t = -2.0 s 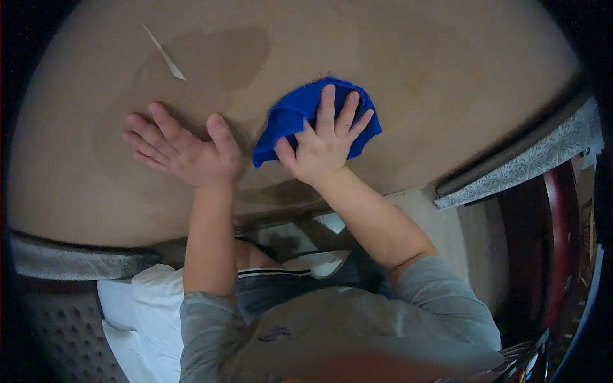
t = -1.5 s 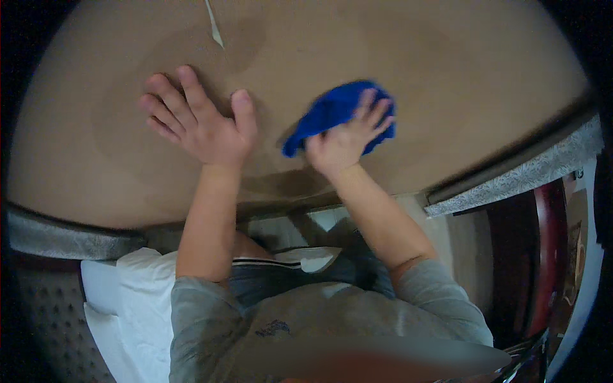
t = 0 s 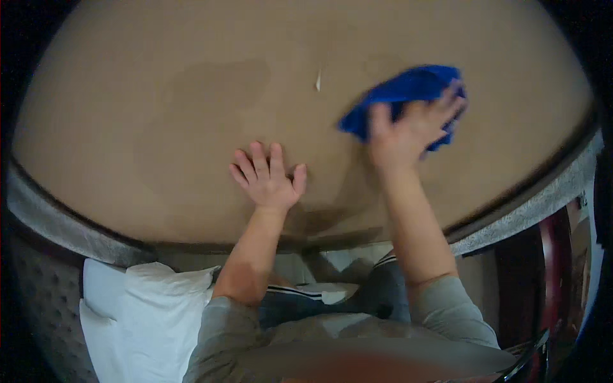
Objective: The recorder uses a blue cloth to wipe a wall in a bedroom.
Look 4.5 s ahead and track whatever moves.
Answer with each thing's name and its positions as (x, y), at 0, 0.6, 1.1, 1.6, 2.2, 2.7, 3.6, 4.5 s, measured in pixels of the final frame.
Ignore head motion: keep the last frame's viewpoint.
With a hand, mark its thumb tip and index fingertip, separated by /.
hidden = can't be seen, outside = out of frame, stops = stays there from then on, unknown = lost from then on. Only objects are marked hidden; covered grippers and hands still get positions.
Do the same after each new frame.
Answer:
blue cloth: (406, 100) (313, 122) (262, 99) (231, 77) (257, 102) (264, 127) (250, 143) (256, 183)
left hand: (300, 166)/(274, 141) (321, 218)/(317, 190) (315, 119)/(281, 82) (274, 97)/(242, 67) (291, 115)/(264, 82) (296, 149)/(262, 106) (283, 157)/(248, 122) (282, 195)/(259, 168)
right hand: (365, 105)/(399, 92) (286, 156)/(307, 126) (353, 123)/(367, 88) (347, 125)/(363, 90) (344, 125)/(366, 90) (345, 141)/(365, 110) (352, 142)/(372, 111) (353, 142)/(373, 112)

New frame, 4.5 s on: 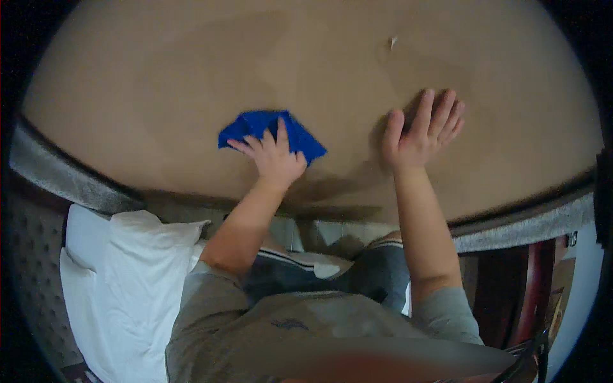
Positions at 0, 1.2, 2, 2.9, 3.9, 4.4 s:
blue cloth: (272, 132) (264, 125) (213, 115) (207, 61) (205, 103) (215, 53)
left hand: (297, 149)/(280, 116) (301, 148)/(282, 116) (238, 131)/(210, 98) (239, 87)/(211, 33) (228, 120)/(201, 80) (258, 80)/(226, 30)
right hand: (396, 109)/(425, 86) (390, 131)/(418, 102) (319, 104)/(355, 69) (309, 82)/(340, 48) (313, 81)/(349, 45) (317, 80)/(354, 43)

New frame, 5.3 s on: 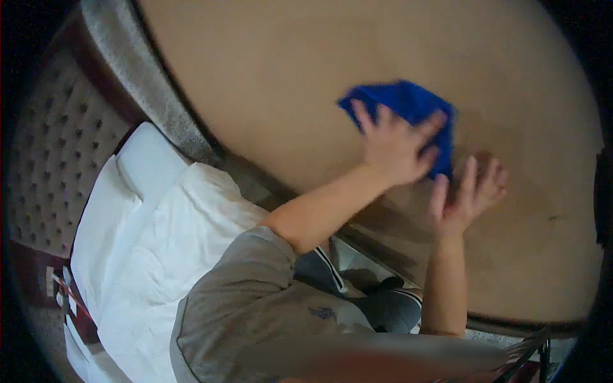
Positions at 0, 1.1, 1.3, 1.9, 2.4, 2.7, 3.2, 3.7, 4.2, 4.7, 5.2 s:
blue cloth: (407, 115) (354, 167) (356, 131) (298, 102) (258, 60) (364, 106) (326, 123) (258, 62) (254, 41) (321, 83) (272, 101)
left hand: (424, 147)/(432, 109) (367, 180)/(353, 151) (374, 146)/(355, 106) (314, 115)/(279, 79) (274, 61)/(240, 35) (378, 143)/(380, 96) (348, 132)/(313, 102) (285, 61)/(239, 42) (276, 37)/(230, 15) (350, 107)/(321, 55) (284, 99)/(249, 83)
right hand: (450, 175)/(478, 157) (424, 165)/(448, 147) (424, 164)/(445, 144) unknown

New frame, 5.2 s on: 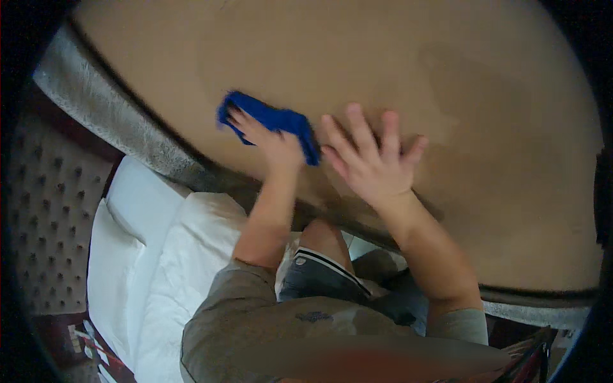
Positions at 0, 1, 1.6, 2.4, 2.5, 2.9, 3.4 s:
blue cloth: (269, 123) (267, 76) (361, 188) (487, 300) (493, 290) (533, 288) (502, 367)
left hand: (283, 119)/(236, 105) (291, 84)/(251, 42) (358, 207)/(362, 183) (487, 296)/(489, 293) (495, 289)/(494, 284) (534, 289)/(528, 287) (505, 291)/(500, 290)
right hand: (336, 149)/(335, 120) (340, 145)/(336, 117) (448, 290)/(455, 287) (402, 338)/(400, 334) (426, 300)/(420, 301) (526, 302)/(535, 292) (498, 371)/(500, 372)

